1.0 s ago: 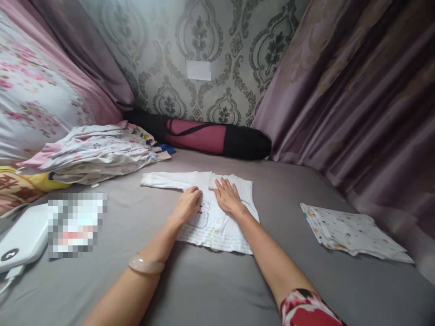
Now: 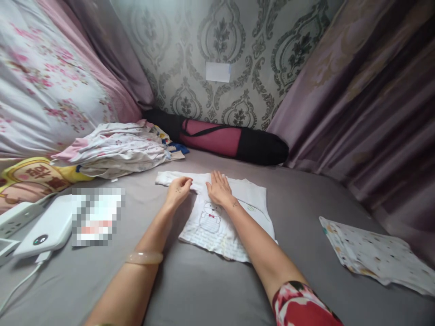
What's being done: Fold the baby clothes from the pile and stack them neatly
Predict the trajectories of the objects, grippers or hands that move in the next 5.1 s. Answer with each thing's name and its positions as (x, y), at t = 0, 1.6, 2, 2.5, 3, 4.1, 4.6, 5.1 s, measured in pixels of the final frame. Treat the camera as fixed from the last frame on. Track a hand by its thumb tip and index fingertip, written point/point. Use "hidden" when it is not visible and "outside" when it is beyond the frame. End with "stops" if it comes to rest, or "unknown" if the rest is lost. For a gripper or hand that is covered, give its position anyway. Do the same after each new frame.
white baby shirt with bear print: (226, 215) (227, 211) (226, 210) (226, 212) (226, 213) (233, 219) stops
right hand: (209, 183)/(213, 174) (197, 173)/(194, 168) (173, 184)/(173, 176) (197, 180)/(205, 173) (200, 185)/(205, 177) (255, 183)/(239, 182) (246, 187)/(247, 176) (245, 188)/(244, 177)

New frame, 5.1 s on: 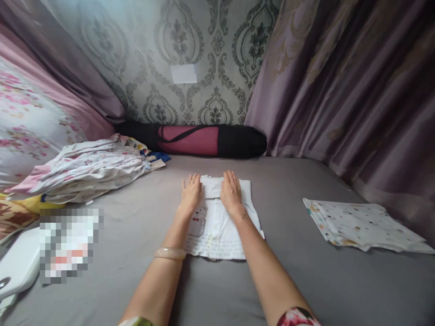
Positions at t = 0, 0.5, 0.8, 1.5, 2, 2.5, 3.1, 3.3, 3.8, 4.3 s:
left hand: (200, 185)/(201, 176) (208, 189)/(206, 182) (200, 188)/(196, 181) (192, 187)/(191, 182) (191, 193)/(197, 186) (178, 191)/(184, 181) (179, 189)/(184, 181) (185, 187)/(189, 178) (199, 194)/(201, 186) (213, 208)/(220, 202)
right hand: (226, 184)/(224, 173) (212, 192)/(212, 182) (218, 189)/(223, 181) (231, 186)/(238, 182) (224, 183)/(230, 177) (207, 184)/(211, 177) (188, 186)/(192, 177) (190, 185)/(193, 176) (214, 186)/(217, 179) (216, 230)/(224, 212)

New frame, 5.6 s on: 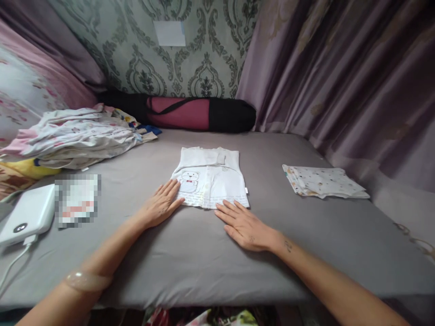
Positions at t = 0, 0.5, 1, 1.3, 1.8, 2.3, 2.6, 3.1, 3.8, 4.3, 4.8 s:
white baby shirt with bear print: (210, 177) (210, 177) (209, 178) (209, 177) (209, 169) (210, 160) stops
left hand: (182, 200)/(180, 184) (162, 207)/(172, 202) (163, 200)/(174, 199) (167, 194)/(175, 193) (176, 165)/(180, 164) (186, 146)/(187, 147) (189, 147)/(189, 148) (185, 150)/(183, 155) (197, 149)/(198, 148) (199, 147)/(201, 148) (195, 148)/(195, 147)
right hand: (225, 229)/(214, 213) (256, 209)/(244, 205) (252, 205)/(240, 201) (248, 201)/(240, 201) (243, 172)/(235, 168) (234, 153)/(231, 154) (233, 153)/(232, 152) (238, 152)/(238, 154) (226, 150)/(222, 150) (223, 149)/(223, 150) (227, 148)/(226, 149)

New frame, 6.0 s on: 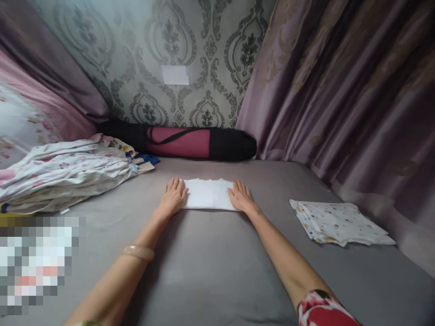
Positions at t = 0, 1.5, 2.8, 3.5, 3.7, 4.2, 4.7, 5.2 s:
left hand: (188, 189)/(184, 181) (210, 186)/(209, 176) (199, 187)/(194, 181) (193, 185)/(188, 180) (189, 184)/(183, 178) (191, 185)/(185, 178) (210, 188)/(211, 182) (198, 181)/(197, 178)
right hand: (229, 189)/(235, 181) (214, 187)/(214, 177) (218, 190)/(221, 181) (225, 188)/(229, 180) (232, 187)/(237, 180) (229, 187)/(233, 179) (213, 188)/(211, 182) (223, 182)/(223, 178)

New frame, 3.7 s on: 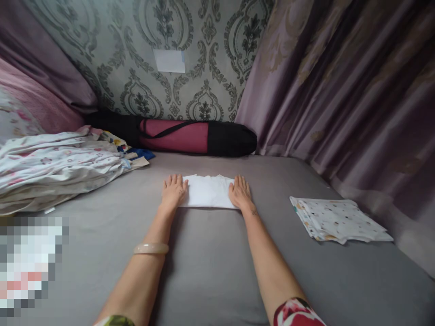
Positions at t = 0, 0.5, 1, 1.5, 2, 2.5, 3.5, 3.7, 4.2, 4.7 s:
white baby shirt with bear print: (207, 192) (207, 192) (207, 192) (207, 192) (208, 192) (209, 188) (208, 209) stops
left hand: (186, 181)/(180, 174) (188, 182)/(181, 175) (208, 185)/(209, 179) (195, 178)/(194, 174) (187, 181)/(188, 179) (187, 172)/(185, 170) (168, 222)/(182, 219) (166, 225)/(181, 221) (205, 199)/(207, 188) (202, 197)/(201, 186)
right hand: (231, 184)/(236, 176) (227, 183)/(232, 176) (211, 185)/(210, 178) (222, 179)/(221, 174) (231, 182)/(228, 180) (236, 179)/(235, 180) (248, 223)/(235, 221) (252, 226)/(236, 221) (208, 201)/(207, 187) (211, 200)/(212, 187)

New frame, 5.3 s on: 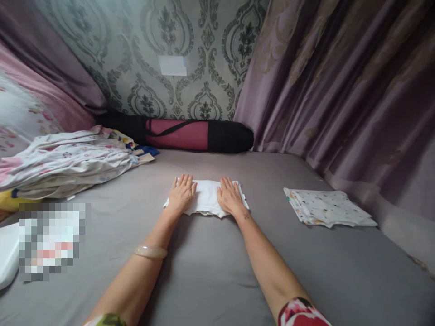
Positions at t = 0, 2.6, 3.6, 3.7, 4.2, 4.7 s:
white baby shirt with bear print: (207, 197) (203, 198) (315, 203) (334, 205) (341, 205) (328, 206)
left hand: (195, 187)/(193, 179) (184, 193)/(178, 193) (303, 183)/(296, 182) (319, 186)/(313, 185) (317, 194)/(311, 190) (308, 204)/(299, 196)

